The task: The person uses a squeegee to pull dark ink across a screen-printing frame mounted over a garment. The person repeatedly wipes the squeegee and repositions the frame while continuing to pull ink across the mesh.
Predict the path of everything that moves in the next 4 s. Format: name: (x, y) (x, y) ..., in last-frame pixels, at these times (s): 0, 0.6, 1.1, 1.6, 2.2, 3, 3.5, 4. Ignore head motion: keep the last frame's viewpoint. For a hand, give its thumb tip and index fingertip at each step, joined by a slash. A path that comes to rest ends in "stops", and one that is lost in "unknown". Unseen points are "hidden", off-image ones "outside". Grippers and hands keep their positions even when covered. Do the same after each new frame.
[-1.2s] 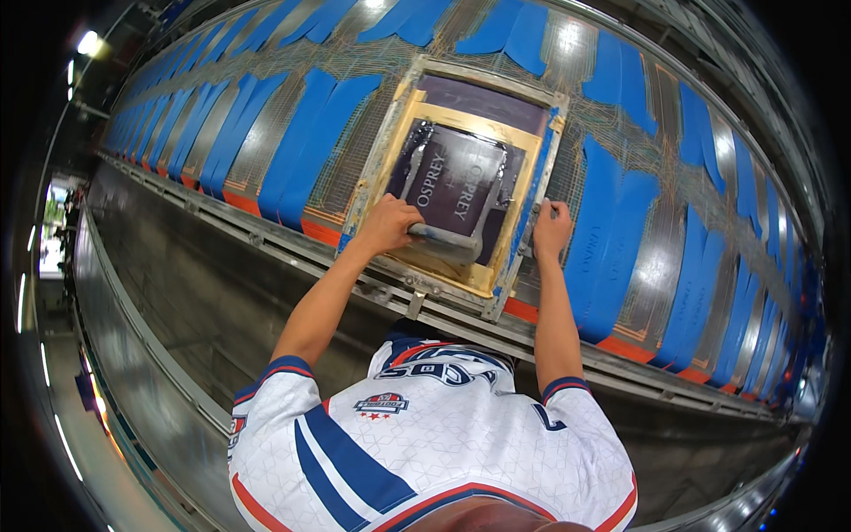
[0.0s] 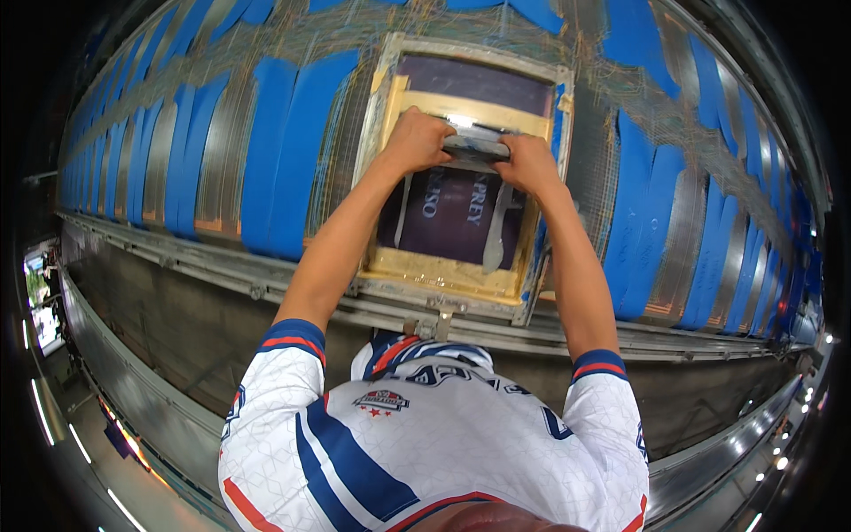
squeegee with grey handle: (475, 144) (481, 135) (479, 149) (454, 248) (341, 223) (310, 162) (315, 122) (309, 156)
screen-printing frame: (463, 176) (463, 176) (463, 176) (456, 176) (351, 148) (305, 152) stops
left hand: (449, 164)/(447, 143) (455, 149)/(452, 128) (452, 170)/(450, 150) (426, 253)/(436, 239) (321, 230)/(321, 215) (288, 176)/(284, 161) (297, 139)/(298, 122) (290, 169)/(288, 154)
right hand: (492, 171)/(502, 158) (503, 156)/(508, 140) (498, 176)/(503, 160) (572, 183)/(581, 182) (462, 153)/(469, 157) (370, 136)/(387, 131) (326, 139)/(336, 123) (321, 169)/(331, 153)

